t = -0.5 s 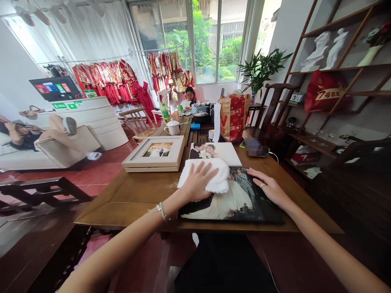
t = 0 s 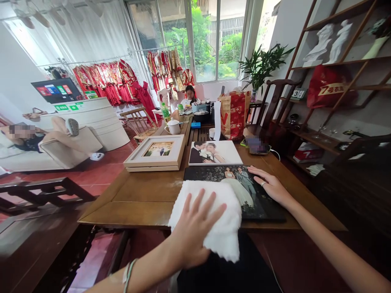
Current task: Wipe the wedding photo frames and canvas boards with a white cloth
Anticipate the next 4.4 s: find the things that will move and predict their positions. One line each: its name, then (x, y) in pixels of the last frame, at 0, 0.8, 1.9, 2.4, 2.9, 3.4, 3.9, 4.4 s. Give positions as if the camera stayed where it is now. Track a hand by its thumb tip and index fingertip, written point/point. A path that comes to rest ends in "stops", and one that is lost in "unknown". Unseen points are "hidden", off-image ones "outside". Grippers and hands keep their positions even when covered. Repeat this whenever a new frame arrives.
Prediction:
white cloth: (206, 216) (200, 186) (199, 203) (202, 186) (201, 188) (208, 182) (219, 206) (216, 167)
left hand: (199, 241)/(225, 204) (202, 206)/(215, 180) (199, 229)/(217, 195) (204, 204)/(216, 180) (201, 210)/(215, 182) (210, 200)/(222, 177) (225, 230)/(235, 193) (225, 181)/(227, 162)

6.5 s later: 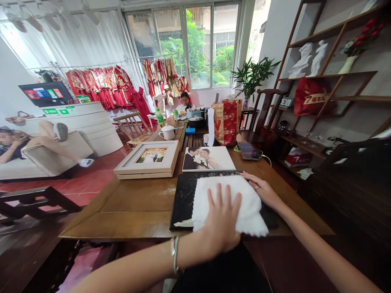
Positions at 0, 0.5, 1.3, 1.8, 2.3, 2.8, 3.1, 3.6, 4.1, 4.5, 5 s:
white cloth: (227, 205) (203, 189) (205, 205) (192, 188) (197, 204) (191, 190) (206, 228) (201, 176) (224, 225) (219, 176) (241, 234)
left hand: (242, 234)/(240, 195) (215, 210)/(216, 182) (205, 230)/(221, 197) (195, 205)/(205, 182) (196, 227)/(213, 196) (192, 210)/(203, 184) (202, 260)/(224, 214) (209, 190)/(214, 171) (231, 258)/(242, 212) (232, 192)/(230, 171) (256, 274)/(258, 220)

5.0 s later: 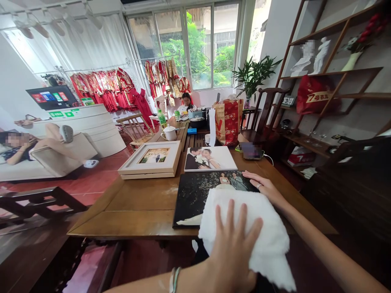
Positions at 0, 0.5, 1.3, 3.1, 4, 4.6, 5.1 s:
white cloth: (243, 232) (151, 207) (141, 206) stops
dark wedding photo board with white back and stand: (223, 196) (225, 198) (226, 200) (262, 176) (235, 216) (227, 204) (225, 198)
left hand: (258, 271)/(260, 219) (143, 230)/(163, 202) (180, 205)/(172, 193) (194, 221)/(183, 203) (195, 239)/(187, 207) (195, 234)/(182, 201) (195, 226)/(184, 199)

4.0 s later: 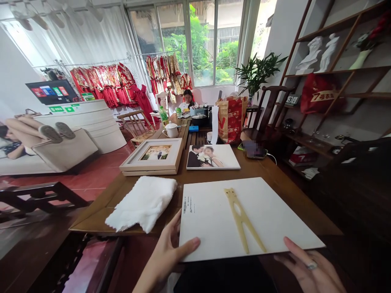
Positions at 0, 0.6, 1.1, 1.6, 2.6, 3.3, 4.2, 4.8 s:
white cloth: (144, 203) (144, 203) (144, 203) (144, 203) (143, 201) (182, 179) (198, 197) (201, 220)
dark wedding photo board with white back and stand: (239, 215) (230, 203) (228, 196) stops
left hand: (198, 237)/(189, 205) (198, 232)/(184, 199) (197, 224)/(186, 197) (194, 223)/(195, 209) (163, 227)/(171, 201) (178, 198)/(184, 190) (206, 215)/(216, 187) (207, 243)/(220, 204)
right hand: (287, 241)/(283, 245) (265, 227)/(265, 245) (265, 221)/(261, 226) (283, 205)/(277, 202) (247, 188)/(242, 176) stops

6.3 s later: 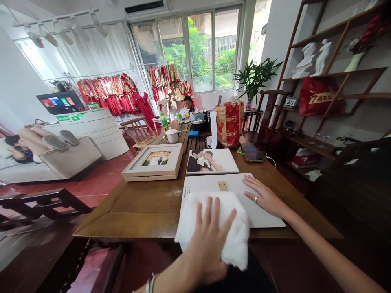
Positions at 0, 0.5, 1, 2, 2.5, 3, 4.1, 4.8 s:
white cloth: (213, 226) (213, 185) (222, 209) (232, 185) (256, 247) (233, 191) (208, 229) (201, 227)
left hand: (227, 257)/(232, 209) (228, 200)/(228, 176) (241, 237)/(239, 197) (253, 203)/(245, 177) (283, 278)/(277, 231) (254, 212)/(244, 182) (206, 256)/(223, 214) (198, 254)/(214, 210)
right hand: (245, 194)/(241, 181) (246, 193)/(241, 180) (247, 192)/(241, 181) (256, 187)/(247, 178) (252, 188)/(246, 178) stops

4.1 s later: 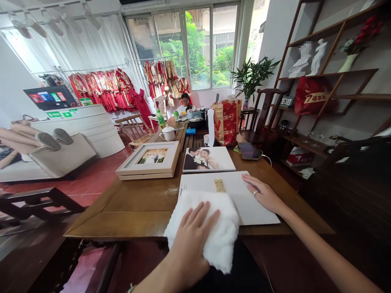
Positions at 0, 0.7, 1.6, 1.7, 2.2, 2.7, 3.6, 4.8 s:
white cloth: (203, 227) (196, 225) (197, 229) (195, 219) (191, 189) (200, 209) (214, 184) (229, 185)
left hand: (202, 253)/(218, 212) (193, 252)/(210, 207) (194, 255)/(211, 210) (195, 243)/(212, 206) (192, 204)/(203, 182) (200, 232)/(215, 197) (224, 200)/(225, 177) (243, 203)/(239, 180)

